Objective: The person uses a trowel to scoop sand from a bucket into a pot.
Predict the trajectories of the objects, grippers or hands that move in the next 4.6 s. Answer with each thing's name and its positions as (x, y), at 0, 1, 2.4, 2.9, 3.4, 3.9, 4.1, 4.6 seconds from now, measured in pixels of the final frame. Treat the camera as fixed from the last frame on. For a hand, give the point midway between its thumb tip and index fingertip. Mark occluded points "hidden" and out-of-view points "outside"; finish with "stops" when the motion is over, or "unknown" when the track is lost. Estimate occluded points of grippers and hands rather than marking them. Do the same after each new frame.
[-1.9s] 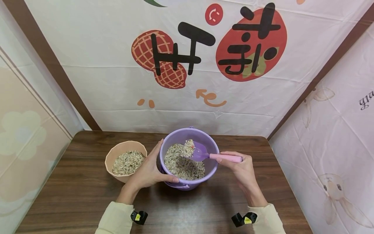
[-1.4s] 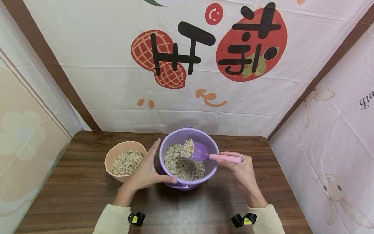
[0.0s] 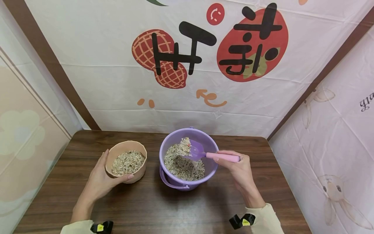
purple trowel with pink handle: (206, 155) (164, 147) (159, 145) (165, 142) (185, 144) (207, 153) (209, 155) (209, 155)
right hand: (208, 155) (165, 145) (153, 143) (160, 142) (185, 145) (208, 153) (210, 155) (210, 155)

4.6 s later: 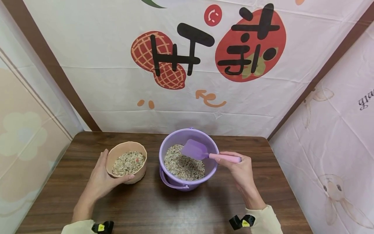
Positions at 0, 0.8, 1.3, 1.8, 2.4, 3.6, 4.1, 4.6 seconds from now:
purple trowel with pink handle: (209, 155) (209, 155) (208, 157) (205, 159) (200, 164) (192, 157) stops
left hand: (112, 160) (158, 157) (164, 157) stops
right hand: (210, 155) (210, 156) (209, 156) (202, 160) (195, 162) (189, 156) stops

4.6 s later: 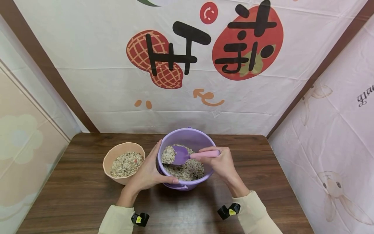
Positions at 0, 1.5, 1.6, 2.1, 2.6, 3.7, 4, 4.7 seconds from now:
purple trowel with pink handle: (190, 155) (207, 157) (207, 157) (207, 158) (200, 155) (154, 155) (151, 157) (140, 159)
right hand: (190, 155) (208, 157) (208, 157) (209, 158) (202, 155) (152, 153) (148, 155) (135, 158)

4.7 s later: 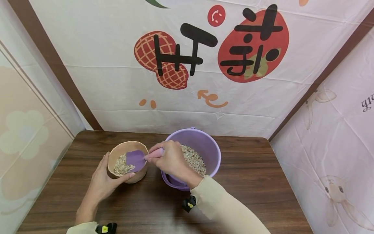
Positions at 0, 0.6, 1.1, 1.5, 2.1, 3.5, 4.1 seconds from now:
purple trowel with pink handle: (145, 158) (153, 152) (178, 148) (199, 150) (212, 155) (211, 156) (204, 163)
right hand: (139, 156) (150, 152) (178, 149) (200, 150) (212, 155) (210, 156) (199, 162)

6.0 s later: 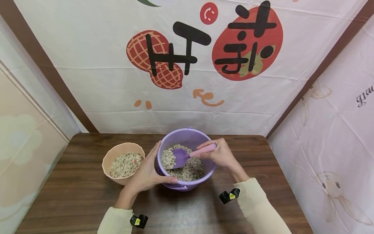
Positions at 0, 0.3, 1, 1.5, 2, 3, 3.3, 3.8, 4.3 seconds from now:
purple trowel with pink handle: (190, 155) (191, 153) (208, 152) (208, 155) (208, 155) (209, 155) (202, 155) (170, 153) (150, 149)
right hand: (189, 153) (192, 151) (209, 152) (211, 154) (211, 154) (211, 155) (205, 155) (173, 152) (150, 147)

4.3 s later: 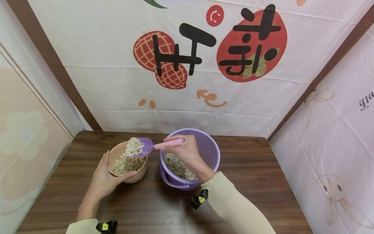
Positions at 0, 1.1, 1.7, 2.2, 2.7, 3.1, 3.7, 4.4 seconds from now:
purple trowel with pink handle: (154, 147) (140, 149) (138, 152) (150, 146) (176, 141) (197, 145) (210, 151) (211, 154)
right hand: (154, 145) (134, 146) (133, 151) (147, 145) (177, 141) (199, 144) (211, 151) (211, 153)

